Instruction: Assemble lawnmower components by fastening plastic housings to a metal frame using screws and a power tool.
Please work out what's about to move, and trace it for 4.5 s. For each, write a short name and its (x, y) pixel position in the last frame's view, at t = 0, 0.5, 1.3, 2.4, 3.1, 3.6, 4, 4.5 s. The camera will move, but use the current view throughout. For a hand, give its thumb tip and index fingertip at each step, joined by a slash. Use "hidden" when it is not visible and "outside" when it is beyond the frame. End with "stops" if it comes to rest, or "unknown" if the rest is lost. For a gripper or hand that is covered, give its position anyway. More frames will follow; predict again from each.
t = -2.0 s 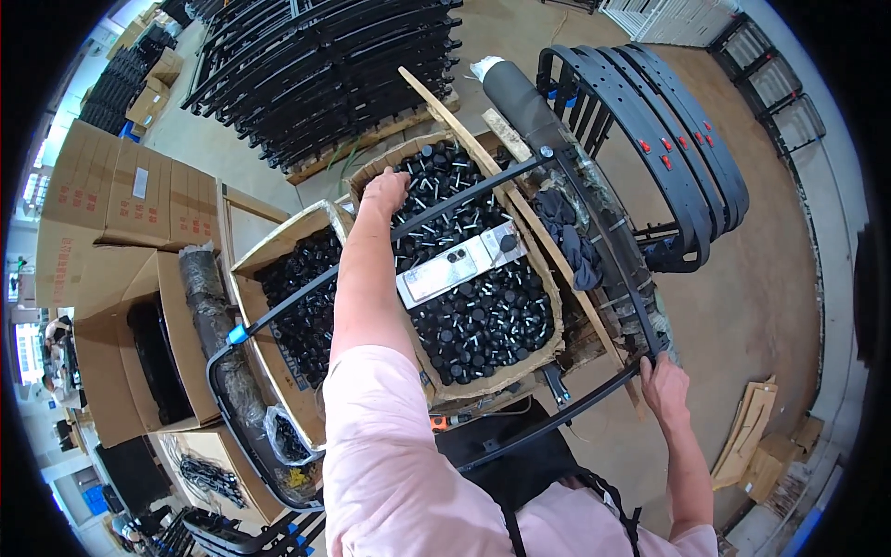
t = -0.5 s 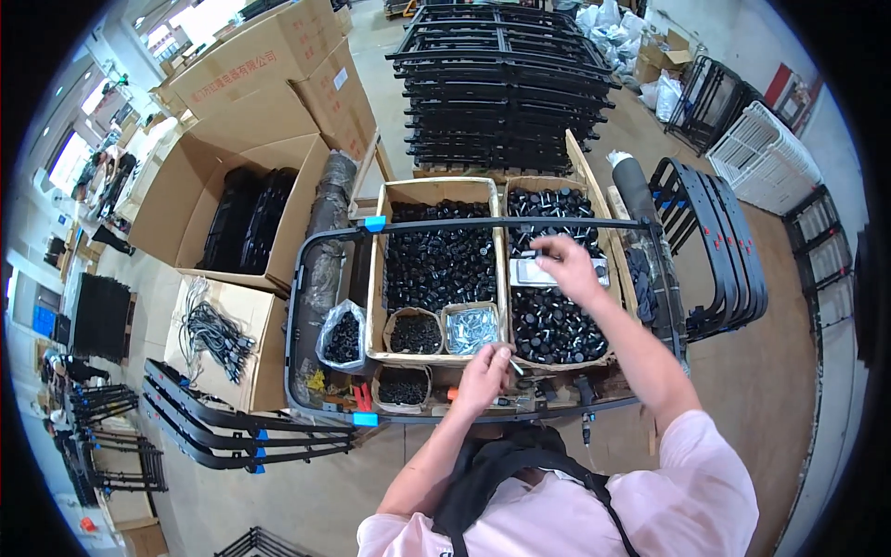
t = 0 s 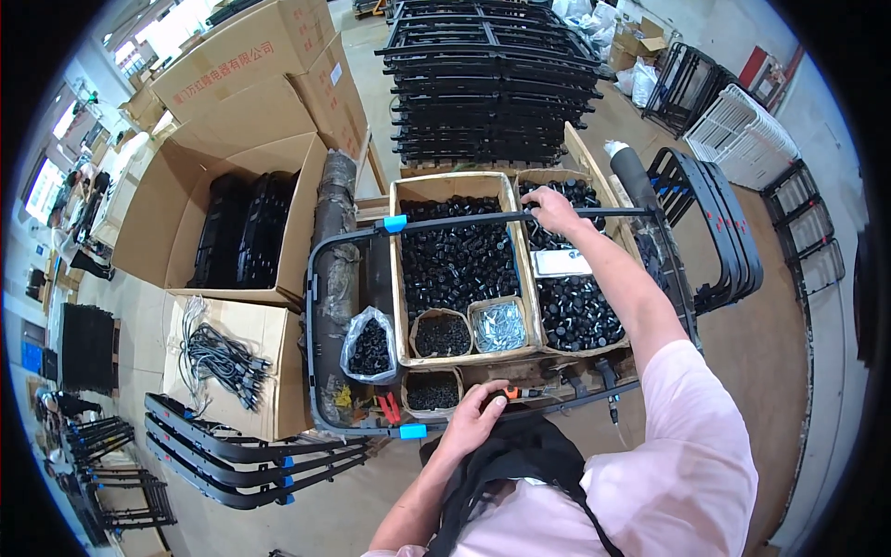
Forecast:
black threaded knob: (497, 397) (502, 404) (548, 410) (566, 400) (572, 397) (565, 401) (572, 399) (565, 407)
black threaded knob: (530, 205) (518, 200) (512, 195) hidden hidden hidden hidden hidden
left hand: (502, 400)/(505, 385) (509, 411)/(505, 394) (552, 420)/(550, 403) (561, 410)/(566, 399) (571, 409)/(571, 399) (565, 411)/(566, 401) (572, 409)/(567, 393) (566, 409)/(572, 396)
right hand: (536, 212)/(527, 201) (520, 204)/(522, 199) (509, 200)/(518, 189) (518, 197)/(531, 194) (527, 209)/(533, 198) (532, 205)/(530, 201) stops

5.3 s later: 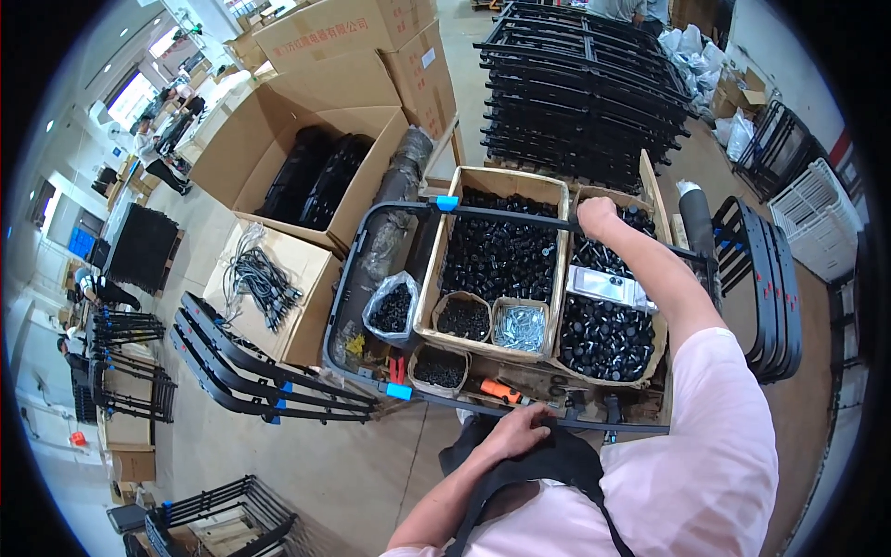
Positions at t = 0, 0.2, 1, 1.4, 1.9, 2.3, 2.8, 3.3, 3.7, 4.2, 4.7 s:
black power cord: hidden hidden hidden hidden (269, 281) (279, 269) (273, 247) (292, 270) (428, 364) (439, 357) (433, 358)
left hand: (548, 432)/(550, 412) (545, 429)/(560, 414) (547, 425)/(556, 398) (429, 356)/(422, 343) (290, 258)/(282, 258) (277, 252)/(278, 255) (259, 234)/(264, 236) (315, 280)/(317, 270) (422, 380)/(429, 377) (433, 375)/(438, 369) (433, 371)/(434, 369)
right hand: (582, 220)/(584, 218) (584, 222)/(586, 220) (571, 219)/(575, 212) (558, 329)/(560, 323) (559, 423)/(573, 415) (570, 436)/(588, 433) (581, 430)/(584, 413) (585, 437)/(589, 427) (581, 439)/(584, 429) (575, 436)/(579, 426) (577, 432)/(583, 422)

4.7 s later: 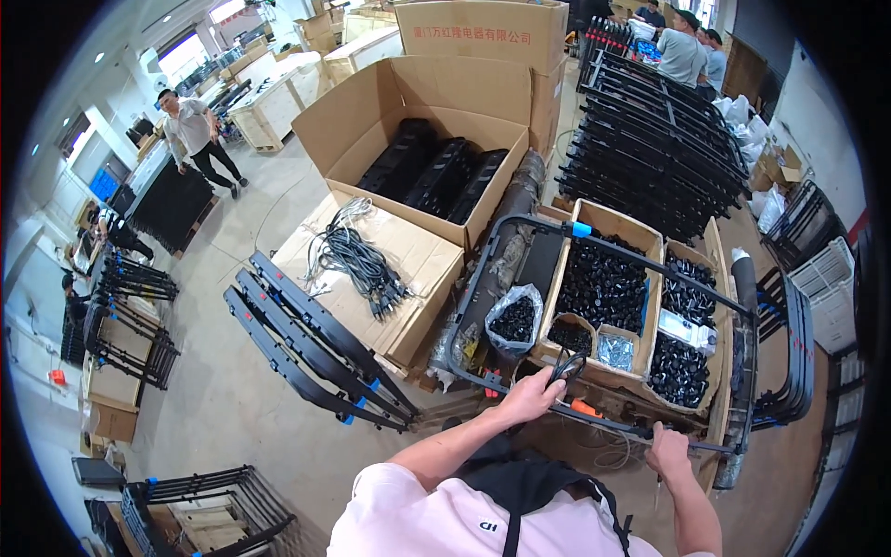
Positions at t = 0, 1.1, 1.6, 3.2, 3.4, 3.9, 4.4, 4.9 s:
black power cord: (564, 370) (605, 421) (607, 404) (542, 422) (514, 413) (481, 422) stops
left hand: (561, 383)/(557, 382) (596, 425)/(588, 439) (607, 404)/(598, 424) (524, 412)/(536, 391) (495, 406)/(508, 388) (477, 401)/(488, 404) (485, 394)/(494, 399) (492, 387)/(496, 397)
right hand: (655, 449)/(660, 440) (632, 348)/(617, 359) (643, 294)/(637, 299) (564, 433)/(545, 423) (531, 422)/(514, 413) (485, 431)/(482, 440) (486, 425)/(481, 435) (489, 412)/(481, 421)

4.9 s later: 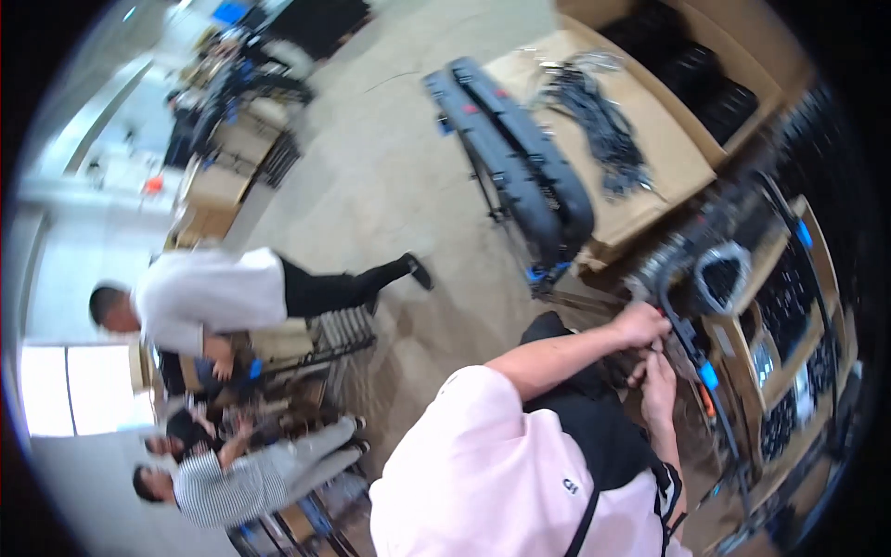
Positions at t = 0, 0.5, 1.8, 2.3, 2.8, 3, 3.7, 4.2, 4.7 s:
black power cord: (633, 359) (643, 358) (661, 321) (652, 308) (648, 302) (656, 297) (693, 288) (671, 297) (662, 288)
left hand: (664, 326)/(659, 336) (665, 318)/(664, 329) (646, 345)/(645, 356) (642, 336)/(643, 346) (637, 329)/(640, 335) (637, 332)/(640, 332) (658, 318)/(658, 313) (651, 321)/(648, 327) (652, 318)/(652, 326)
right hand: (650, 352)/(637, 356) (656, 342)/(645, 344) (692, 300)/(692, 314) (675, 280)/(668, 280) (673, 257)/(671, 267) (698, 246)/(692, 252) (746, 237)/(737, 235) (696, 254)/(687, 257) (676, 246)/(674, 251)

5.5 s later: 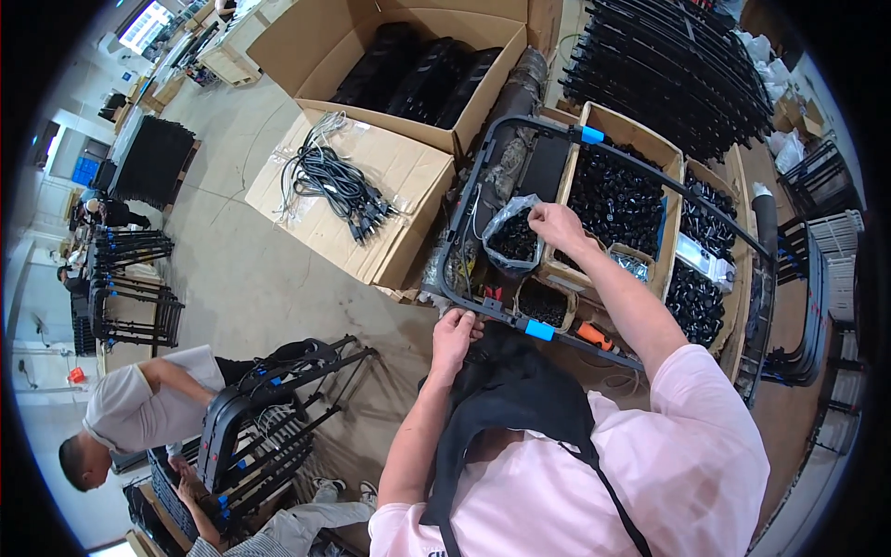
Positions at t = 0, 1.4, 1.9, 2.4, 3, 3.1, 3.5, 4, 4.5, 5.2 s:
black power cord: (469, 285) (476, 294) (475, 287) (495, 327) (491, 337) (490, 337) (478, 344) (475, 339) (468, 314) (469, 310)
small black cord clip: hidden (532, 219) (532, 235) (516, 338) (500, 315) (499, 314) hidden hidden hidden hidden
left hand: (470, 313)/(477, 319) (477, 307)/(483, 311) (477, 307)/(483, 309) (484, 304)/(484, 304) (488, 305)/(484, 303) (488, 305)/(486, 303) (485, 306)/(485, 315) (487, 305)/(485, 317) (484, 308)/(485, 303) (476, 308)/(478, 303)
right hand: (534, 224)/(532, 222) (532, 222)/(534, 222) (535, 234)/(530, 230) (521, 338)/(517, 335) (502, 306)/(494, 307) (501, 306)/(492, 306) (499, 302)/(492, 305) (488, 308)/(479, 305) (466, 307)/(461, 300) (477, 304)/(475, 296)

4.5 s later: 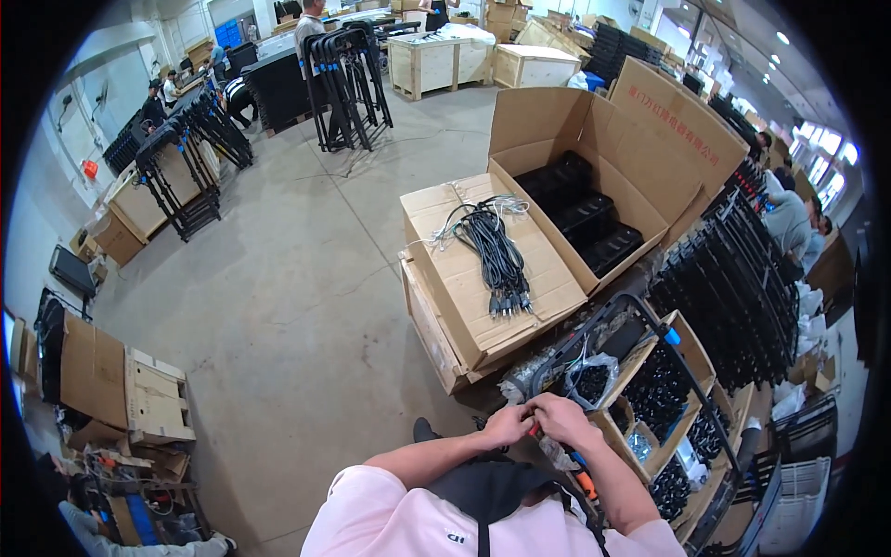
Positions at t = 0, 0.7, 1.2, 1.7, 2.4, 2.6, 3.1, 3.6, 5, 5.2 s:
black power cord: (523, 418) (522, 415) (517, 423) (514, 422) (515, 418) (513, 421) (516, 431) (521, 438) (519, 420) (512, 413)
red-handled pliers: (535, 429) (535, 429) (535, 429) (535, 429) (535, 429) (535, 429) (538, 427) (526, 465) (506, 452) (501, 446)
left hand: (534, 419)/(531, 417) (528, 416)/(527, 414) (521, 421)/(521, 426) (517, 424)/(516, 430) (518, 422)/(519, 428) (516, 423)/(514, 428) (522, 428)/(517, 433) (523, 431)/(522, 438) (515, 427)/(512, 431) (511, 422)/(511, 417)
right hand: (537, 411)/(532, 404) (535, 414)/(536, 407) (535, 417)/(533, 411) (532, 419)/(529, 413) (526, 424)/(527, 416) (523, 445)/(527, 432) (513, 424)/(524, 418) (509, 475)/(511, 470) (490, 477)/(520, 461) (489, 472)/(522, 457)

